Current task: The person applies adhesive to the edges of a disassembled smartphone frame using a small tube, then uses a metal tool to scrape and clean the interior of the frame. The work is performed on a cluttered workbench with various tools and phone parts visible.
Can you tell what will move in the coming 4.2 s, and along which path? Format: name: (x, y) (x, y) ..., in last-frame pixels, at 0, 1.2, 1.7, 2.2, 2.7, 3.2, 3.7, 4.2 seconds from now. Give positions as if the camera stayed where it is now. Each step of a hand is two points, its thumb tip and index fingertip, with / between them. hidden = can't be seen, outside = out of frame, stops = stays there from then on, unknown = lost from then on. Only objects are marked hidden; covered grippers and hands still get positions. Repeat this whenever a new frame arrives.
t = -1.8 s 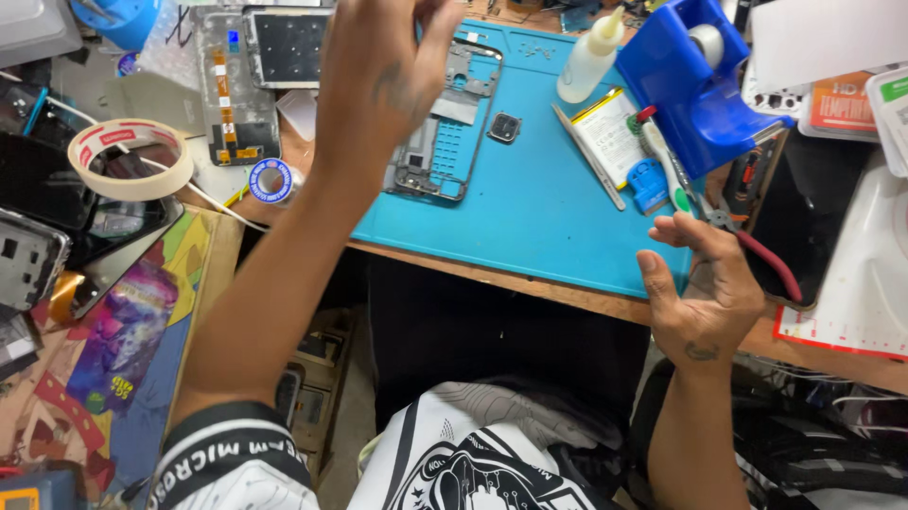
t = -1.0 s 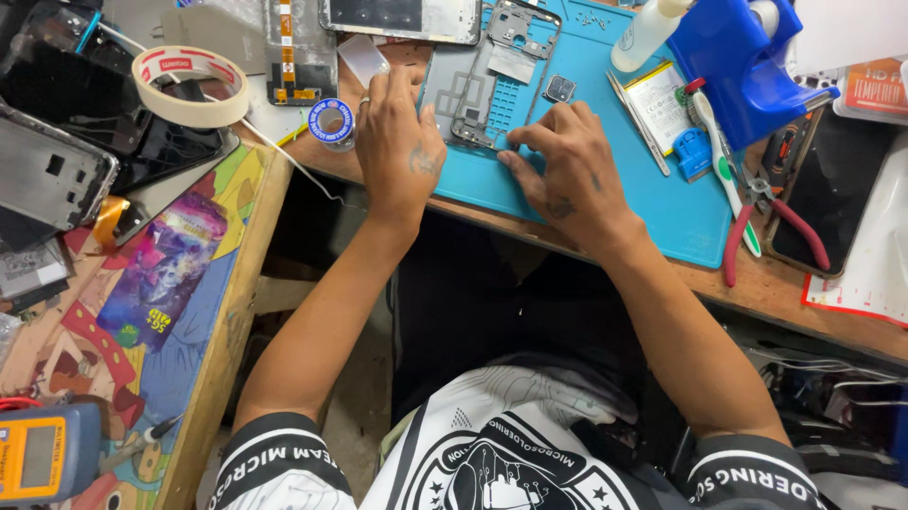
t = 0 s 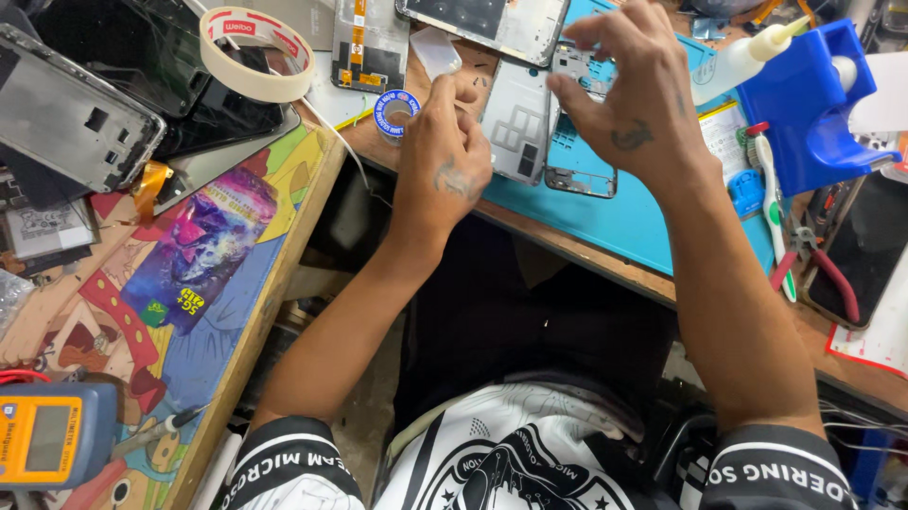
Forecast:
gray phone back cover: (519, 119) (530, 147) (532, 164) (584, 185) (558, 186) (547, 176) (571, 202) (566, 206)
black phone mid-frame: (582, 120) (609, 127) (647, 102) (648, 112) stops
left hand: (467, 116)/(470, 98) (494, 185)/(495, 151) (493, 206)/(497, 166) (521, 240)/(515, 188) (516, 221)/(513, 210) (544, 201)/(530, 193) (557, 210)/(535, 228) (535, 242)/(514, 255)
right hand: (530, 66)/(555, 19) (632, 195)/(636, 183) (650, 167)/(647, 159) (591, 200)/(611, 182) (584, 232)/(585, 208) (677, 170)/(691, 156) (686, 203)/(696, 209) (676, 185)/(684, 188)

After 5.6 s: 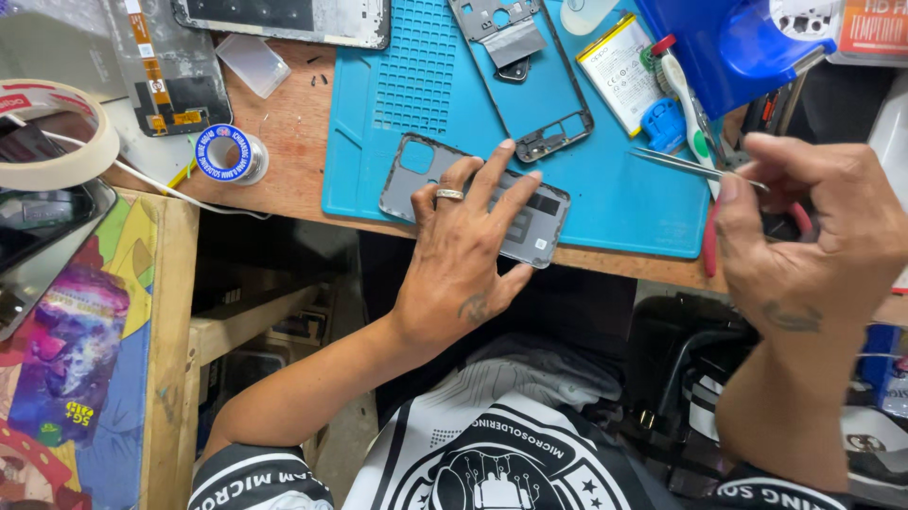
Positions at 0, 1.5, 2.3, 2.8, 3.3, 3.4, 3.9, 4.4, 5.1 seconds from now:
gray phone back cover: (475, 200) (462, 235) (461, 227) (464, 232) (464, 229) (461, 228) (465, 225) (464, 233) (465, 226)
metal tweezers: (695, 167) (613, 274) (612, 266) (610, 272) (617, 258) (614, 251) (636, 263) (626, 265) (624, 261)
left hand: (529, 276)/(532, 180) (536, 311)/(546, 238) (531, 306)/(542, 234) (534, 313)/(545, 237) (540, 307)/(546, 236) (538, 306)/(545, 233) (536, 306)/(543, 235) (540, 314)/(548, 244) (538, 306)/(544, 237)
right hand: (733, 171)/(753, 153) (576, 269)/(599, 281) (577, 261)/(596, 269) (579, 262)/(597, 278) (581, 258)/(600, 264) (580, 257)/(599, 259) (598, 264)/(617, 264) (589, 267)/(609, 271) (591, 261)/(613, 263)

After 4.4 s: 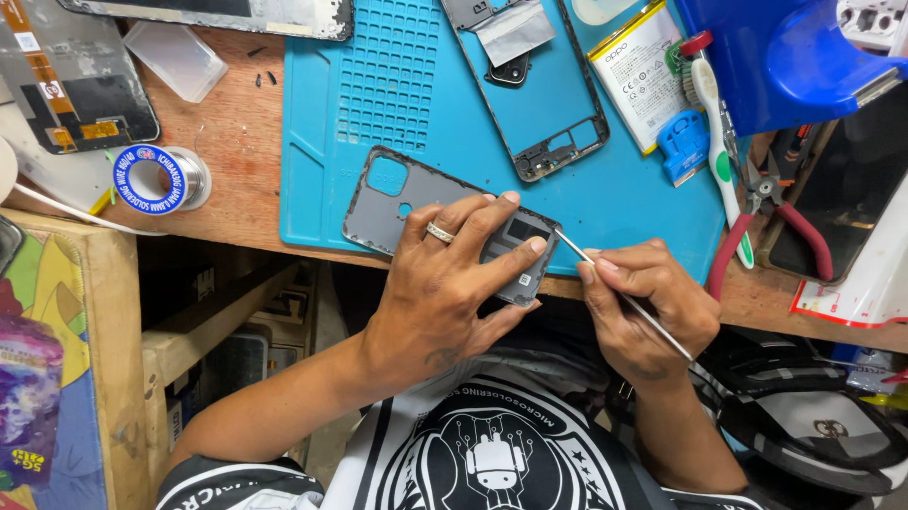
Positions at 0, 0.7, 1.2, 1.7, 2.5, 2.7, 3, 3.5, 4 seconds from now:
gray phone back cover: (450, 224) (451, 216) (453, 218) (446, 211) (449, 204) (450, 206) (449, 203) (455, 180) (457, 177)
metal tweezers: (624, 295) (619, 287) (624, 283) (621, 276) (627, 300) (624, 305) (623, 292) (623, 281) (602, 281)
left hand: (528, 310)/(539, 240) (526, 302)/(535, 233) (532, 304)/(539, 235) (523, 305)/(534, 238) (502, 313)/(530, 254) (502, 315)/(532, 258) (501, 312)/(531, 254) (487, 302)/(523, 252) (526, 280)/(530, 234)
right hand: (582, 261)/(603, 268) (585, 254)/(608, 262) (583, 255)/(602, 260) (581, 259)/(598, 255) (587, 276)/(607, 278) (580, 277)/(601, 281) (577, 270)/(599, 272) (625, 291)/(632, 276) (615, 297)/(623, 286)

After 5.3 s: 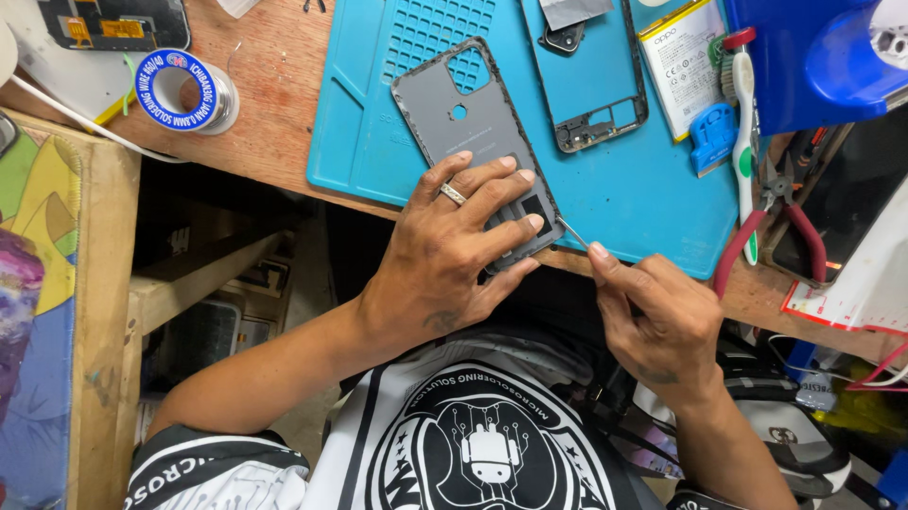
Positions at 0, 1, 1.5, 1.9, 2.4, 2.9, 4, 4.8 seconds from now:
metal tweezers: (590, 248) (618, 278) (626, 323) (603, 258) (589, 249) (587, 243) (602, 251) (590, 234)
left hand: (529, 268)/(536, 224) (547, 264)/(549, 207) (496, 350)/(472, 354) (493, 377)/(500, 346) (539, 266)/(541, 232) (541, 266)/(546, 232) (541, 257)/(548, 215) (542, 254)/(552, 214)
right hand: (597, 270)/(595, 245) (612, 283)/(615, 258) (644, 344)/(642, 305) (597, 265)/(603, 235) (594, 271)/(593, 244) (595, 266)/(590, 243) (599, 258)/(602, 238) (593, 254)/(591, 230)

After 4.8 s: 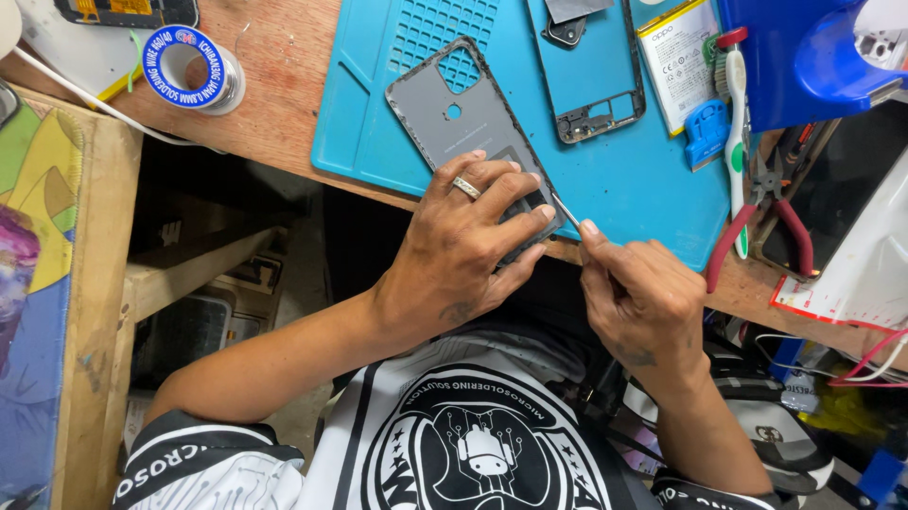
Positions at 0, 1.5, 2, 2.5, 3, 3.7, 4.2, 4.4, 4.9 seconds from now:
metal tweezers: (585, 232) (585, 215) (596, 238) (591, 220) (590, 212) (589, 221) (586, 210) (596, 212) (603, 232)
right hand: (587, 253)/(586, 228) (585, 233)/(587, 224) (592, 248)/(594, 228) (589, 235)/(590, 220) (586, 223)/(591, 200) (587, 237)/(592, 238) (584, 222)/(587, 198) (594, 218)/(598, 195) (598, 242)/(599, 224)

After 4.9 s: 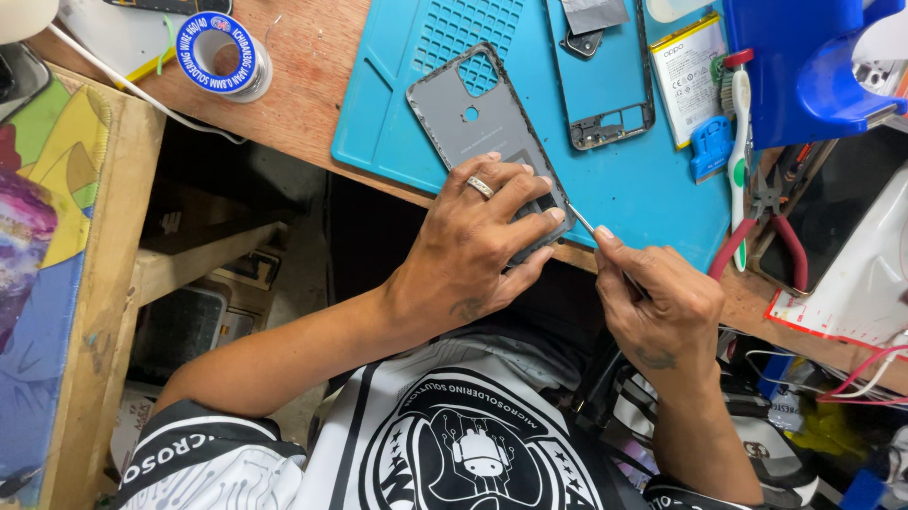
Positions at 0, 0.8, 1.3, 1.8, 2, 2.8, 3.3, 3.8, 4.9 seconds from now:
gray phone back cover: (490, 153) (495, 152) (494, 152) (491, 150) (492, 150) (495, 151) (493, 150) (472, 143) (467, 143)
metal tweezers: (603, 242) (600, 236) (597, 232) (591, 223) (600, 237) (594, 219) (627, 219) (615, 223) (616, 238)
left hand: (548, 255)/(556, 217) (549, 255)/(561, 216) (551, 255)/(560, 216) (545, 253)/(556, 212) (549, 252)/(558, 214) (549, 252)/(560, 213) (564, 227)/(563, 200) (544, 178)/(541, 185) (541, 194)/(543, 195)
right hand: (597, 252)/(600, 234) (596, 249)/(597, 233) (594, 245)/(594, 223) (586, 235)/(590, 220) (595, 248)/(599, 234) (589, 229)/(596, 216) (625, 233)/(637, 210) (615, 241)/(627, 222) (574, 246)/(611, 205)

